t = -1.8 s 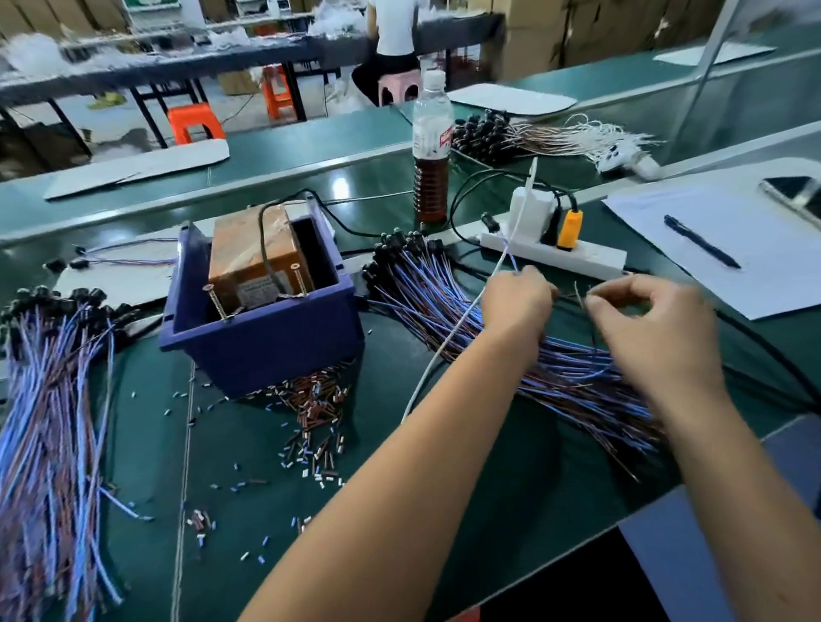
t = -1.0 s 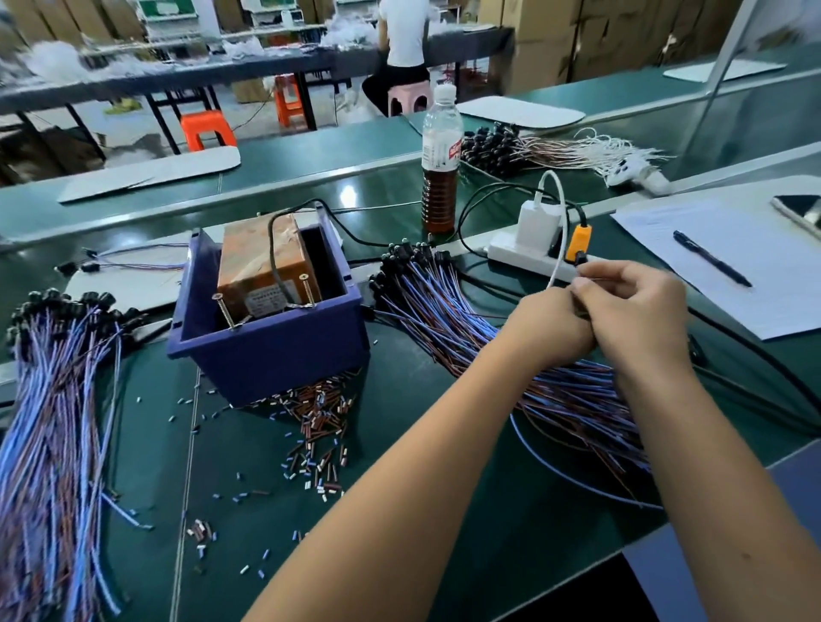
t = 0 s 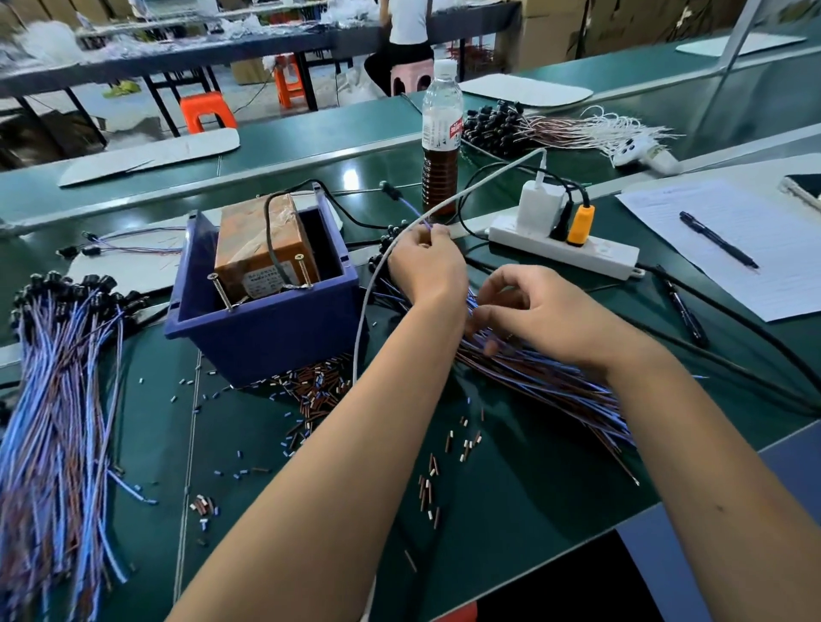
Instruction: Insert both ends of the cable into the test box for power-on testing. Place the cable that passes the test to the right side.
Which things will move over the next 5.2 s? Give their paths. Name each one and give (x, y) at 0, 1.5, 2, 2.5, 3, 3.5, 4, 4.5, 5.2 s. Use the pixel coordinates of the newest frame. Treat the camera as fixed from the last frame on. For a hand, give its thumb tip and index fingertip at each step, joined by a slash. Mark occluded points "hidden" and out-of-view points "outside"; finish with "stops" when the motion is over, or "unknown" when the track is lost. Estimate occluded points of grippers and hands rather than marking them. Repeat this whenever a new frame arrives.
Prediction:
blue and brown lamp cable: hidden hidden (85, 374) (38, 334) (61, 345) (279, 350) (281, 377) (280, 380) (260, 373)
left hand: (435, 229)/(448, 238) (118, 369)/(111, 393) (90, 356)/(79, 335) outside outside (285, 332)/(284, 357) (285, 339)/(291, 351) (291, 346)/(293, 361) (267, 337)/(271, 365)
right hand: (471, 313)/(478, 308) (114, 388)/(96, 388) (142, 400)/(137, 404) (51, 356)/(72, 405) (261, 353)/(266, 370) (295, 350)/(296, 370) (313, 346)/(309, 356) (312, 331)/(306, 340) (323, 319)/(321, 326)

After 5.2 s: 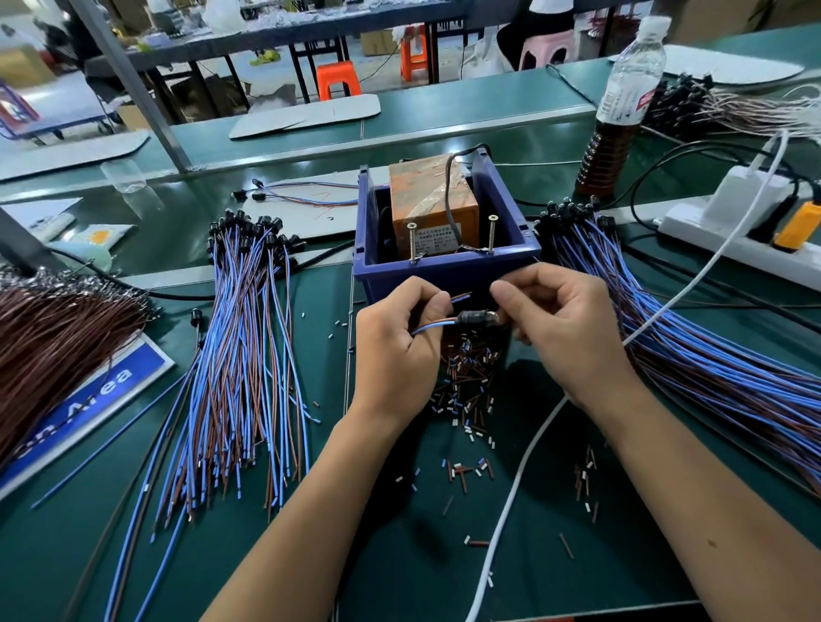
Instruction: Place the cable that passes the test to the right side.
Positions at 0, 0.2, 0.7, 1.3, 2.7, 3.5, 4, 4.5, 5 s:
blue and brown lamp cable: (426, 326) (433, 331) (414, 321) (438, 325) (437, 366) outside (683, 311) (607, 366) (614, 386)
left hand: (437, 293)/(438, 321) (445, 298)/(447, 322) (424, 281)/(433, 308) (447, 290)/(454, 317) (392, 267)/(402, 271) (819, 318)/outside (634, 269)/(649, 252) (603, 225)/(625, 252) (593, 222)/(590, 252)
right hand: (495, 285)/(492, 292) (468, 302)/(469, 305) (508, 275)/(506, 282) (471, 294)/(466, 289) (509, 242)/(500, 242) outside (793, 270)/outside (681, 269)/(704, 246) (622, 289)/(630, 282)

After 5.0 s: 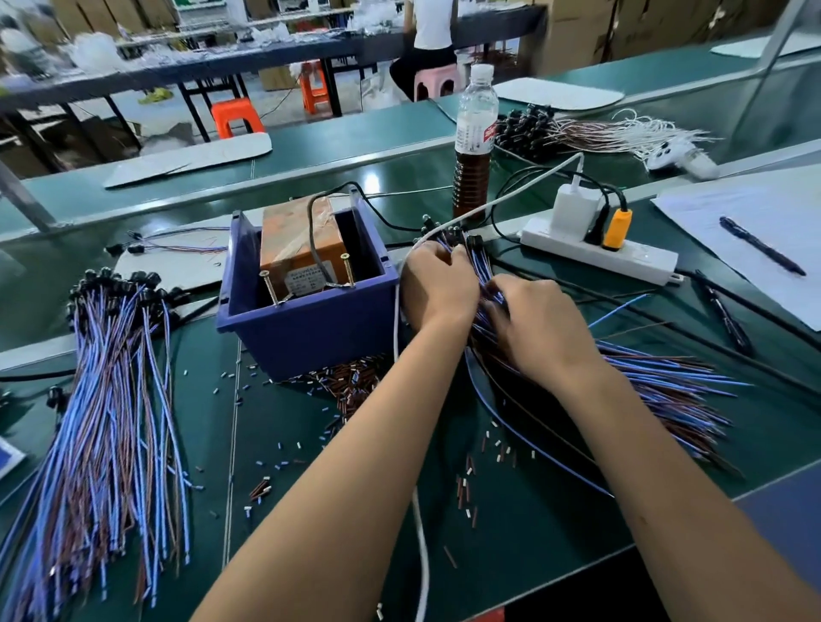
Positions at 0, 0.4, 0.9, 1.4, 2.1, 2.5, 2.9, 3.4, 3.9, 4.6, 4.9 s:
blue and brown lamp cable: hidden hidden hidden hidden (148, 352) (131, 327) (98, 309) (266, 394) (330, 349) (314, 352) (316, 352)
left hand: (456, 244)/(457, 271) (472, 277)/(470, 289) (469, 253)/(446, 264) (389, 375)/(397, 386) (153, 342)/(147, 332) (119, 282)/(108, 285) (14, 247)/(10, 242) (237, 283)/(262, 298) (340, 328)/(320, 357) (334, 339)/(330, 366) (338, 340)/(337, 365)
right hand: (486, 302)/(493, 294) (454, 354)/(495, 272) (493, 330)/(518, 296) (409, 293)/(380, 297) (199, 394)/(193, 396) (147, 343)/(155, 388) (166, 342)/(148, 375) (358, 350)/(354, 366) (368, 333)/(369, 345) (385, 305)/(375, 317) (362, 328)/(358, 335)

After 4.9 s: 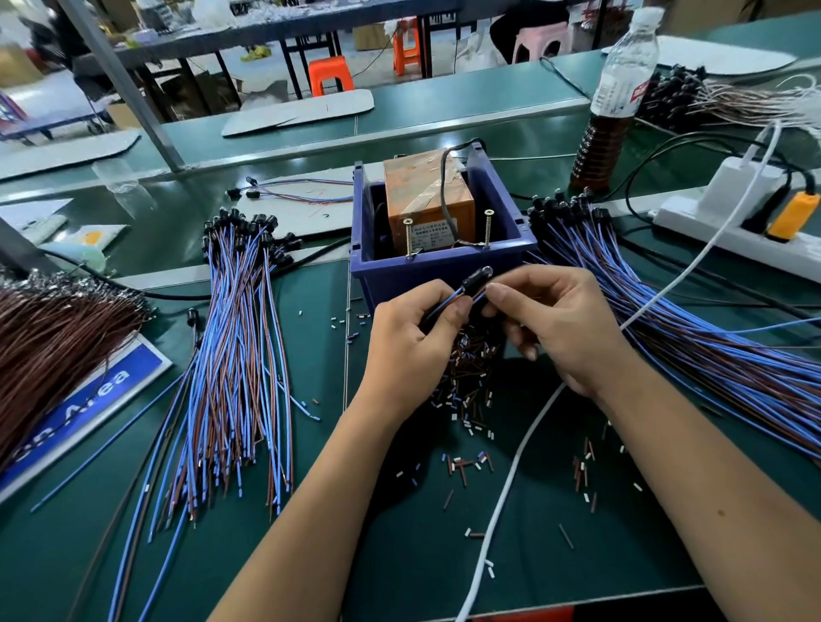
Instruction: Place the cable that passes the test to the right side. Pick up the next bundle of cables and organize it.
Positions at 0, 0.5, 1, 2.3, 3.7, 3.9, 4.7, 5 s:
blue and brown lamp cable: (439, 308) (429, 300) (449, 378) (438, 387) hidden (614, 306) hidden hidden
bundle of blue and brown cables: (648, 314) (648, 314) (648, 314) (648, 314) (648, 314) (648, 314) (652, 324) (669, 321)
left hand: (461, 299)/(458, 325) (448, 284)/(449, 319) (413, 270)/(418, 309) (381, 271)/(398, 262) unknown
right hand: (489, 291)/(485, 296) (467, 295)/(460, 292) (481, 269)/(480, 284) (509, 243)/(494, 241) outside (660, 266)/(668, 254) (632, 304)/(647, 305) (631, 304)/(643, 305)

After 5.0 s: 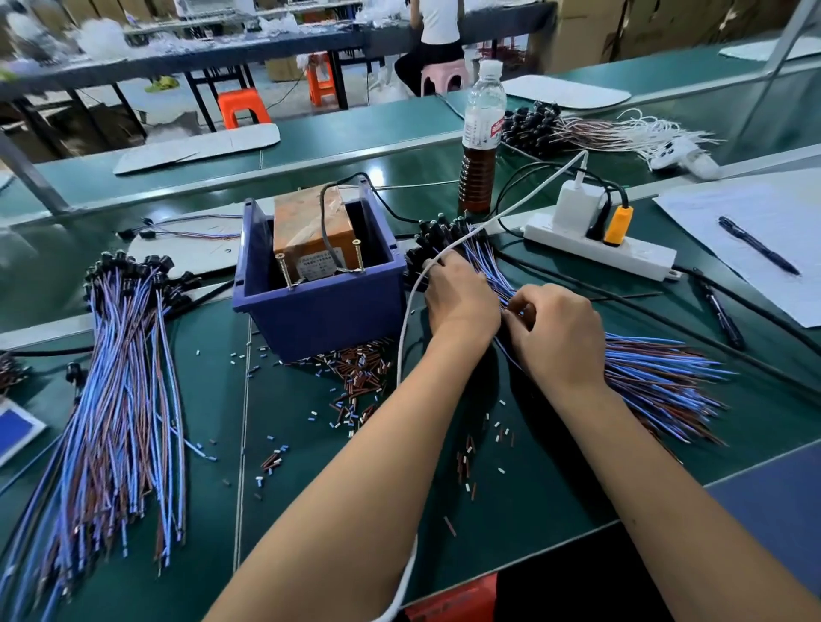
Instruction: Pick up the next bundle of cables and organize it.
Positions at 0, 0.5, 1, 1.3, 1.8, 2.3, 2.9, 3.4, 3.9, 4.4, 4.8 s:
blue and brown lamp cable: hidden hidden hidden hidden (159, 340) (138, 296) (353, 320) (343, 329) (336, 327) (332, 352) (329, 350)
bundle of blue and brown cables: (539, 321) (504, 316) stops
left hand: (474, 273)/(454, 267) (455, 303)/(477, 297) (203, 382)/(217, 388) (137, 328)/(110, 318) (139, 286)/(146, 296) (30, 229)/(12, 228) (344, 302)/(341, 322) (346, 316)/(338, 346) (339, 316)/(321, 344) (355, 337)/(355, 344) (353, 335)/(356, 337)
right hand: (503, 310)/(513, 309) (476, 294)/(484, 294) (231, 385)/(237, 387) (194, 383)/(197, 360) (164, 375)/(192, 374) (251, 326)/(231, 348) (358, 341)/(353, 346) (358, 346)/(357, 340) (372, 315)/(370, 319) (369, 332)/(370, 335) (364, 331)/(368, 335)

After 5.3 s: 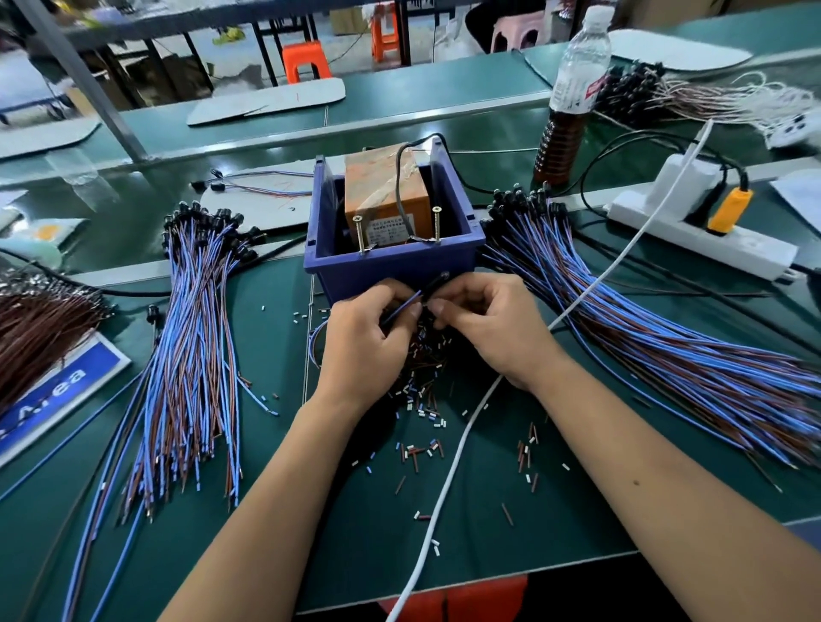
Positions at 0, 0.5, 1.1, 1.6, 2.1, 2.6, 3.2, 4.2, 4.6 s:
blue and brown lamp cable: (389, 318) (388, 307) (405, 316) (404, 303) (387, 296) (402, 335) (400, 373) (752, 312) (612, 315)
left hand: (416, 303)/(418, 304) (404, 292)/(405, 304) (428, 292)/(427, 309) (419, 285)/(419, 304) (392, 274)/(395, 289) (341, 269)/(349, 271) (343, 265)/(350, 256) (727, 262)/(749, 294) (607, 248)/(638, 247)
right hand: (433, 307)/(432, 304) (442, 299)/(440, 301) (434, 288)/(438, 287) (452, 266)/(447, 266) (421, 298)/(418, 288) (472, 241)/(467, 249) (456, 233)/(447, 230) (785, 297)/(790, 282) (653, 264)/(657, 274)

